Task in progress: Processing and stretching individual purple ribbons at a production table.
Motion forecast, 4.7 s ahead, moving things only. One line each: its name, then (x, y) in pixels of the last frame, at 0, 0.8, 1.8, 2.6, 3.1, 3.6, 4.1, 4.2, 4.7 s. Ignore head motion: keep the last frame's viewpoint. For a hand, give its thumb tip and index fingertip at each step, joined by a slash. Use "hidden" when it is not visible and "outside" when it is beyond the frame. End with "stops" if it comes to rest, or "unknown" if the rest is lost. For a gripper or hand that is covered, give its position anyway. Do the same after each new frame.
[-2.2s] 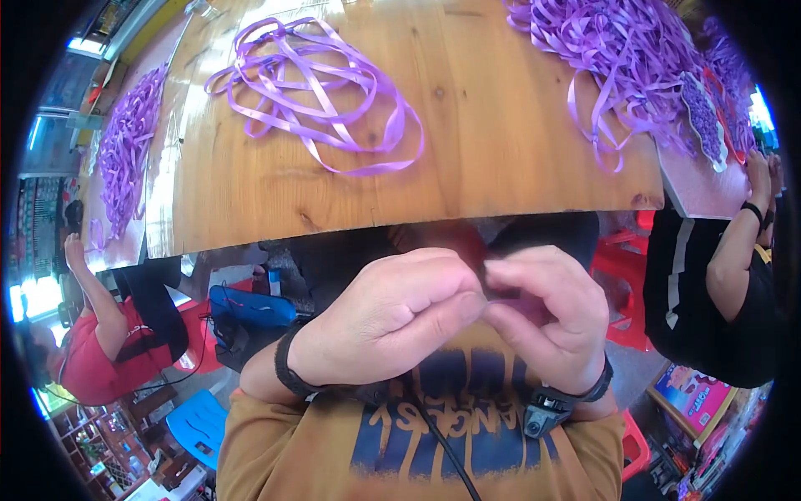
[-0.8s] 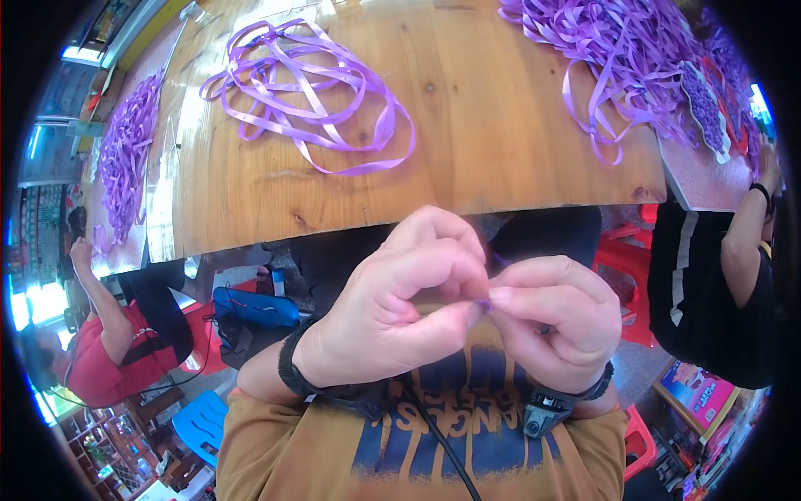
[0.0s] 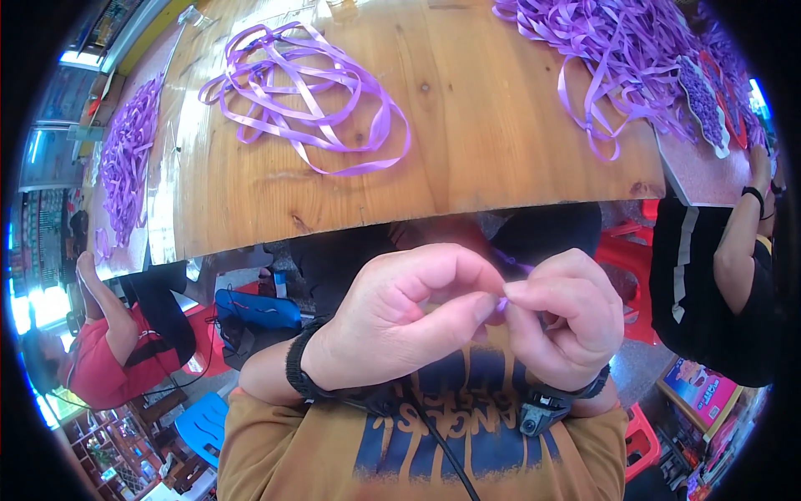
purple satin ribbon with bead: (502, 303) (491, 298) (489, 314) (495, 317) (606, 306) (503, 299) (459, 302) (464, 298) (474, 283)
left hand: (480, 301)/(494, 291) (459, 300)/(469, 289) (448, 313)/(467, 295) (455, 328)/(476, 272) (520, 339)/(548, 263) (381, 319)/(389, 310) (215, 283)/(222, 287) (213, 276)/(221, 283) (370, 320)/(365, 316)
right hand: (506, 301)/(519, 283) (489, 306)/(502, 290) (501, 320)/(508, 315) (496, 326)/(502, 318) (607, 313)/(592, 298) (748, 272)/(742, 254) (759, 275)/(756, 270) (758, 273)/(755, 266) (688, 268)/(697, 253)

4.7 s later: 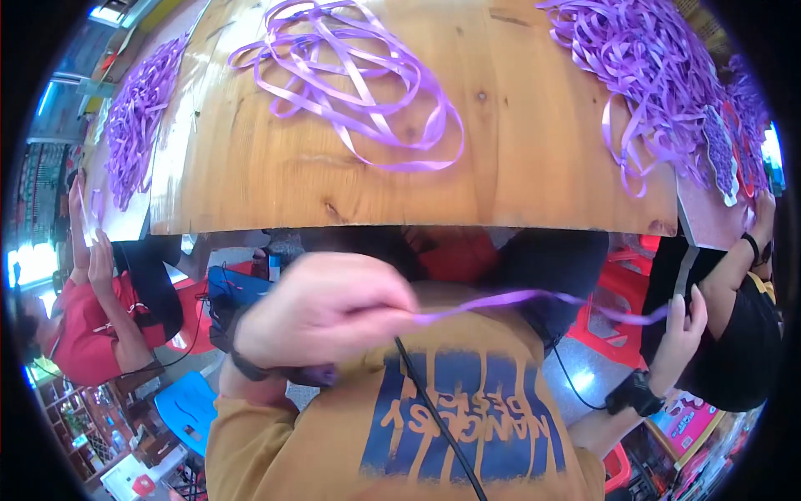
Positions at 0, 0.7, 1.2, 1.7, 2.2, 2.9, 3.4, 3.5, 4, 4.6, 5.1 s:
purple satin ribbon with bead: (513, 297) (506, 311) (495, 307) (523, 280) (492, 334) (504, 330) (512, 328) (512, 330) (513, 337) (520, 329) (533, 325)
left hand: (405, 325)/(400, 320) (483, 312)/(468, 304) (480, 293)/(466, 293) (479, 323)/(517, 294) (482, 346)/(483, 332) (495, 319)/(489, 313) (492, 331)/(495, 323) (496, 333)/(495, 321) (518, 322)/(512, 323) (523, 338)/(522, 325) (520, 331)/(528, 315)
right hand: (685, 300)/(694, 287) (517, 327)/(522, 286) (506, 319)/(514, 305) (512, 314)/(519, 311) (511, 320)/(510, 307) (504, 323)/(513, 294) (517, 326)/(522, 316) (518, 329)/(523, 319) (519, 338)/(530, 329) (523, 334)/(538, 329) (531, 324)/(552, 317)

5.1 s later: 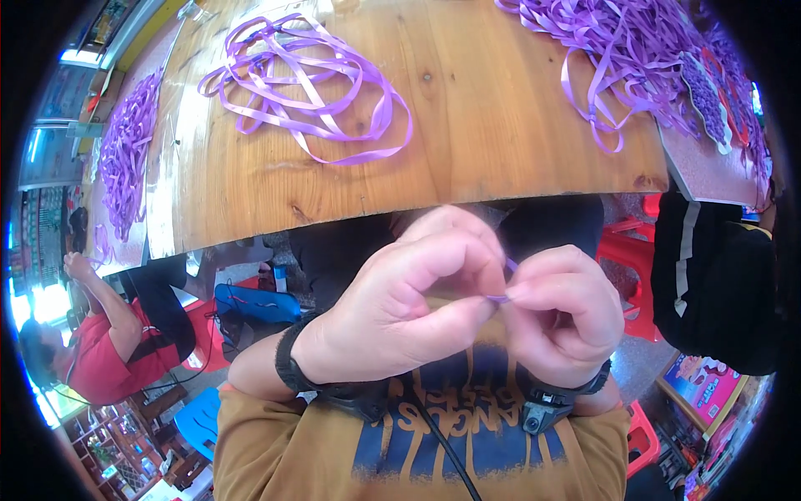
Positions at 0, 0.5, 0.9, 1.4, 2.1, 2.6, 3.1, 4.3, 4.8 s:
purple satin ribbon with bead: (498, 299) (512, 293) (515, 297) (496, 296) (489, 299) (493, 296) (492, 313) (385, 234) (459, 225)
left hand: (486, 308)/(491, 288) (485, 305)/(500, 290) (490, 296)/(504, 279) (479, 296)/(480, 288) (459, 297)/(465, 289) (454, 305)/(482, 266) (446, 321)/(457, 305) (138, 189)/(160, 179) (475, 316)/(495, 254)
right hand: (501, 300)/(514, 288) (522, 287)/(524, 270) (519, 287)/(525, 278) (498, 292)/(510, 277) (494, 307)/(500, 294) (499, 305)/(512, 299) (500, 323)/(507, 319) (558, 295)/(546, 282) (522, 300)/(506, 309)

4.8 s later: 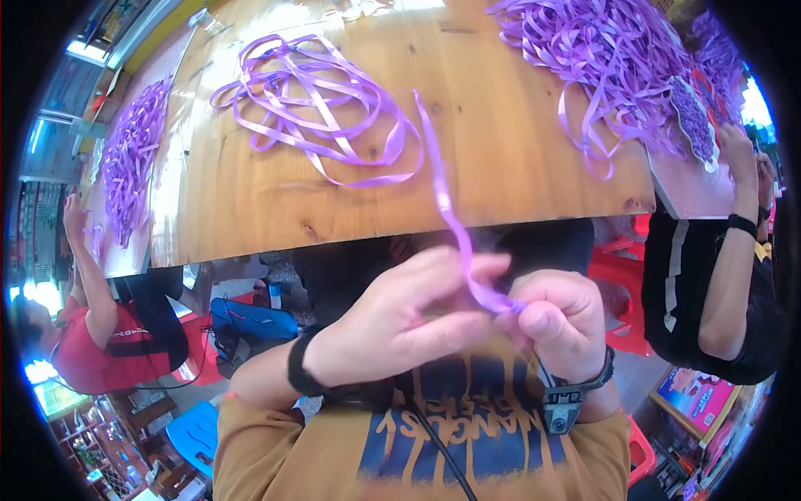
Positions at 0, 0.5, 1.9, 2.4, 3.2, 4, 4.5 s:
purple satin ribbon with bead: (466, 250) (430, 265) (416, 296) (484, 294) (512, 321) (495, 301) (497, 311)
left hand: (479, 331)/(496, 276) (403, 273)/(422, 262) (148, 311)/(169, 280) (122, 277)/(127, 275) (479, 323)/(492, 307) (477, 302)/(488, 288) (472, 321)/(481, 301)
right hand: (521, 315)/(506, 325) (555, 290)/(532, 325) (686, 255)/(682, 259) (682, 249)/(679, 240) (541, 318)/(550, 294) (505, 319)/(507, 299) (509, 315)/(505, 305)

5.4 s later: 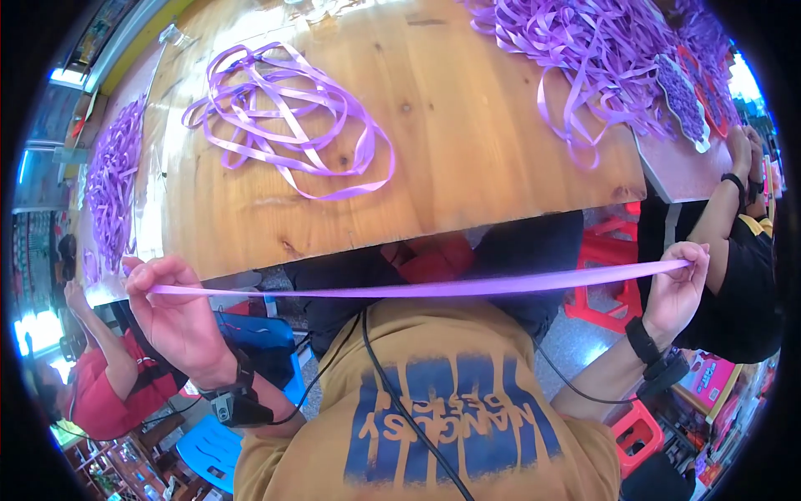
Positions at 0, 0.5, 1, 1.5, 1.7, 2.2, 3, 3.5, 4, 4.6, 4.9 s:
purple satin ribbon with bead: (432, 289) (399, 302) (450, 295) (485, 333) (482, 334) (483, 332) (475, 319) (470, 312) (476, 314) (480, 306) (447, 299)
left hand: (129, 284)/(128, 257) (106, 299)/(101, 291) (377, 298)/(372, 289) (460, 337)/(472, 321) (460, 339)/(472, 322) (461, 334)/(474, 317) (464, 339)/(484, 322) (460, 325)/(468, 297) (464, 317)/(472, 306) (463, 314)/(478, 291) (371, 293)/(389, 255)
right hand: (705, 258)/(708, 248) (709, 249)/(706, 261) (580, 301)/(542, 291) (501, 331)/(487, 343) (495, 330)/(484, 347) (499, 331)/(493, 351) (501, 313)/(494, 341) (490, 305)/(490, 337) (493, 309)/(492, 340) (499, 298)/(491, 337) (538, 281)/(510, 253)

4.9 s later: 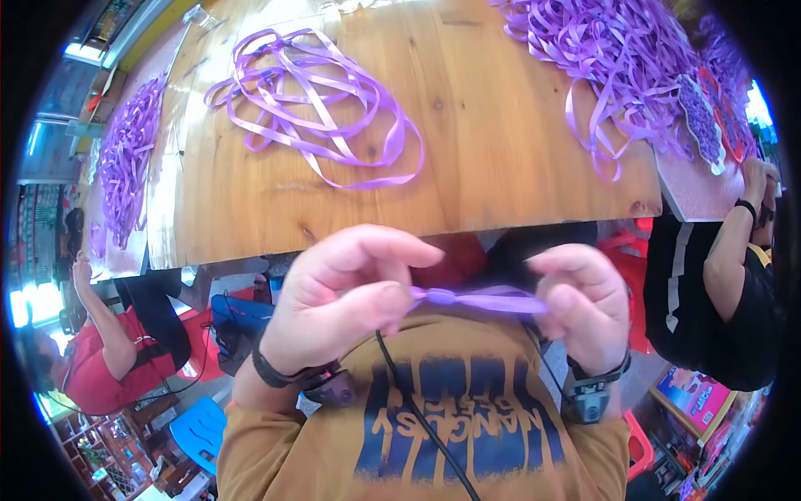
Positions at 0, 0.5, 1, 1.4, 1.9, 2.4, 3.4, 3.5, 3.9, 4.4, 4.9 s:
purple satin ribbon with bead: (476, 301) (363, 105) (367, 58) (338, 55) (345, 58) hidden hidden hidden hidden hidden hidden
purple satin ribbon: hidden hidden (614, 134) (614, 134) (617, 138) (597, 155) (338, 229) (288, 231) (363, 150) (483, 230) (512, 234)
left hand: (402, 289)/(421, 253) (166, 54)/(195, 36) (436, 174)/(459, 121) (334, 137)/(332, 127) (567, 158)/(577, 130) (509, 240)/(500, 235) (144, 229)/(154, 226) (137, 233)/(144, 231) (273, 201)/(283, 202) outside (352, 2)/outside
right hand: (561, 291)/(536, 261) (589, 228)/(568, 147) (617, 227)/(614, 186) (604, 236)/(603, 199) (573, 274)/(559, 249) (621, 264)/(616, 215) (542, 254)/(545, 237) (563, 253)/(567, 236) (588, 224)/(598, 136) (565, 189)/(549, 188) (592, 225)/(580, 223)

